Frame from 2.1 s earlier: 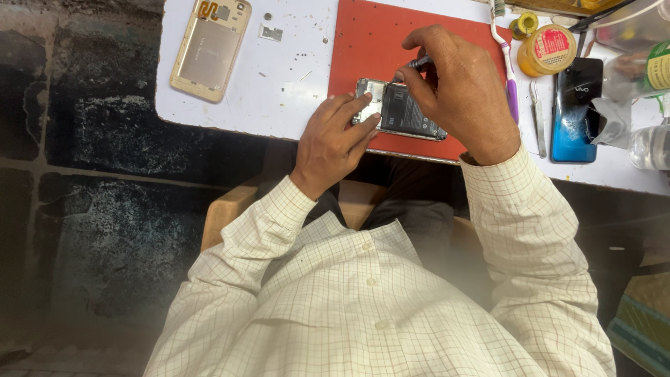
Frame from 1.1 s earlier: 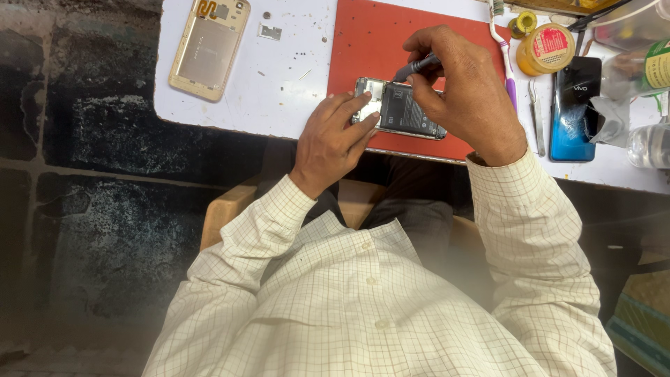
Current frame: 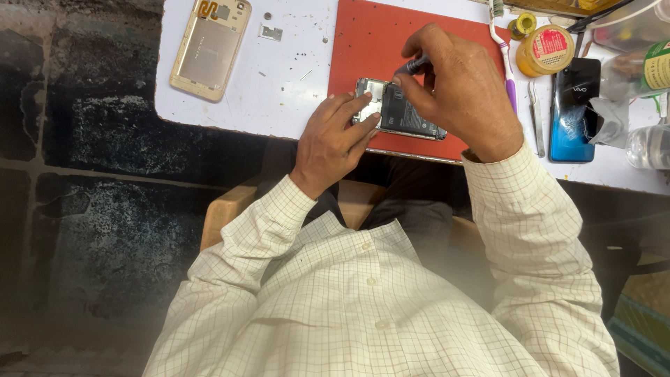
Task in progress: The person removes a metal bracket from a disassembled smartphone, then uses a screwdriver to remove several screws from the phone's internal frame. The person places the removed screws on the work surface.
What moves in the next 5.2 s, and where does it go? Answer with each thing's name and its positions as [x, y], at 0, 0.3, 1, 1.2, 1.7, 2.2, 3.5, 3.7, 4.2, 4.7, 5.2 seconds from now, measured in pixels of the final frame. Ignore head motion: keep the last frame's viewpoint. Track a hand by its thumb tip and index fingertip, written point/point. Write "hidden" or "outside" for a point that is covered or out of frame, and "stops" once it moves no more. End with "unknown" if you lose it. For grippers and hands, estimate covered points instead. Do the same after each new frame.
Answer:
grey precision screwdriver: [412, 66] [412, 61] [407, 59] [406, 60] [405, 60] [405, 60] [436, 24] [434, 19] [434, 17] [459, 50] [455, 72]
left hand: [375, 132]/[375, 118] [376, 132]/[375, 118] [375, 132]/[376, 118] [375, 132]/[375, 118] [375, 132]/[375, 118] [376, 132]/[375, 118] [373, 134]/[375, 117] [373, 133]/[375, 117] [373, 132]/[372, 108] [367, 100]/[366, 80] [391, 85]/[391, 91]
right hand: [403, 75]/[413, 52] [399, 71]/[405, 35] [402, 70]/[425, 36] [401, 75]/[423, 36] [399, 73]/[422, 35] [401, 77]/[422, 38] [433, 29]/[473, 10] [429, 24]/[466, 6] [430, 22]/[467, 4] [472, 52]/[518, 34] [464, 72]/[516, 55]

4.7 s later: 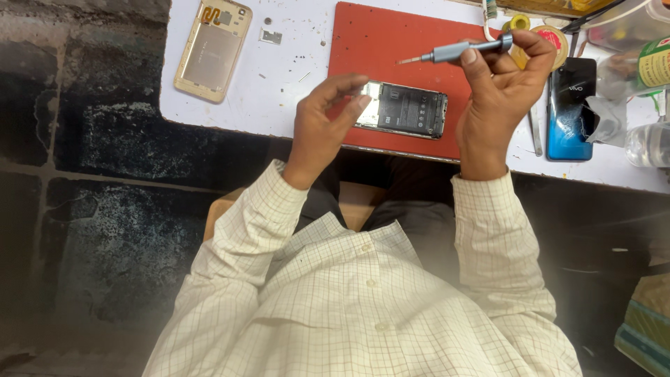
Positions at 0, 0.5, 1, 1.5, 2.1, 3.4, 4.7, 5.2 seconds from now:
grey precision screwdriver: [456, 51] [452, 72] [451, 72] [445, 81] [451, 79] [452, 85] [419, 86] [411, 84]
left hand: [366, 101]/[365, 81] [390, 86]/[390, 92] [384, 83]/[388, 89] [374, 72]/[386, 77] [378, 75]/[389, 79] [381, 79]/[393, 86] [374, 136]/[375, 109] [374, 136]/[373, 110]
right hand: [469, 53]/[514, 35] [461, 72]/[512, 55] [456, 78]/[510, 54] [446, 90]/[505, 81] [455, 90]/[512, 85] [452, 96]/[506, 90] [419, 93]/[454, 69] [410, 92]/[438, 64]

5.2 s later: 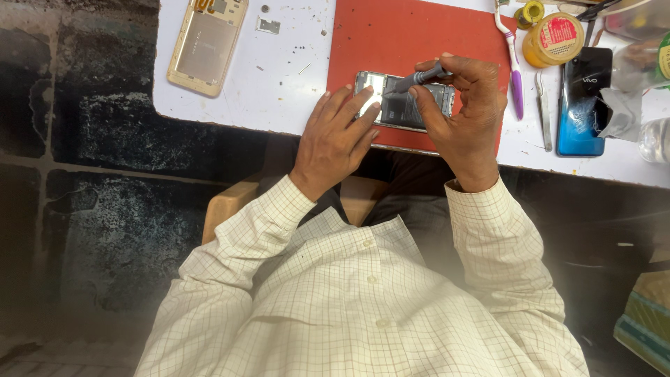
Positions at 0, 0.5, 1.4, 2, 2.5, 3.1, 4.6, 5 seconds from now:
grey precision screwdriver: [415, 79] [410, 79] [400, 75] [398, 72] [399, 69] [406, 70] outside [429, 42]
left hand: [375, 132]/[374, 105] [376, 132]/[376, 105] [376, 132]/[375, 105] [374, 132]/[375, 105] [375, 132]/[375, 105] [375, 134]/[374, 105] [352, 107]/[355, 88] [354, 72]/[363, 54]
right hand: [413, 87]/[443, 58] [406, 86]/[433, 56] [388, 83]/[408, 52] [390, 87]/[412, 52] [391, 85]/[415, 51] [401, 75]/[437, 40] outside [449, 38]/[476, 17]

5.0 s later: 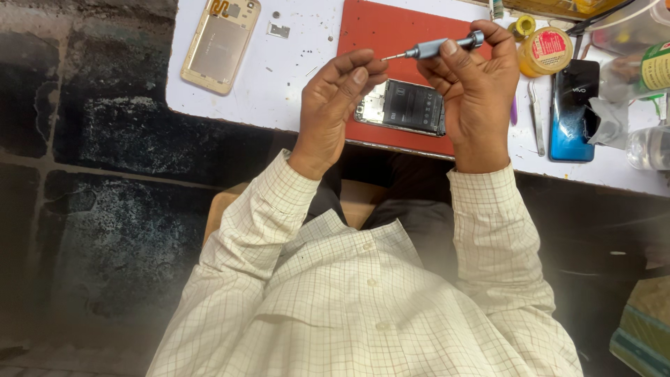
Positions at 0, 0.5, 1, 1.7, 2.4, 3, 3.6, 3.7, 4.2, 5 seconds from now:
grey precision screwdriver: [432, 48] [432, 60] [435, 66] [434, 70] [441, 72] [443, 75] [452, 64] [449, 61] [410, 64] [401, 63]
left hand: [361, 75]/[370, 58] [371, 77]/[377, 74] [366, 76]/[372, 74] [365, 74]/[372, 74] [372, 82]/[379, 80] [375, 81]/[382, 80] [378, 106]/[363, 66] [375, 125]/[360, 58] [373, 137]/[366, 52] [374, 139]/[367, 56]
right hand: [453, 44]/[478, 25] [445, 57]/[475, 35] [436, 70]/[491, 52] [433, 75]/[490, 61] [428, 84]/[489, 71] [434, 84]/[494, 73] [443, 72]/[507, 59] [438, 72]/[502, 56] [403, 76]/[446, 47] [394, 73]/[431, 45]

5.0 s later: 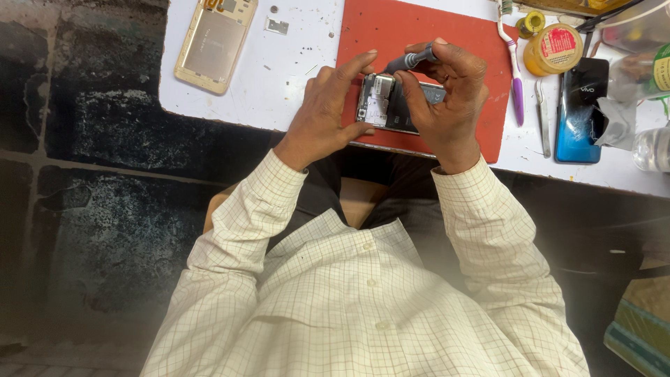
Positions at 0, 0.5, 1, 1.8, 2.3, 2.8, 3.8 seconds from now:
grey precision screwdriver: [406, 62] [396, 54] [391, 48] [387, 51] [389, 52] [393, 52] [388, 54]
left hand: [375, 139]/[370, 54] [373, 138]/[372, 58] [370, 131]/[367, 97] stops
right hand: [398, 72]/[437, 44] [391, 63]/[418, 28] [392, 54]/[408, 20] [382, 62]/[402, 27] [390, 60]/[401, 31] [390, 64]/[409, 26] [387, 62]/[405, 34]

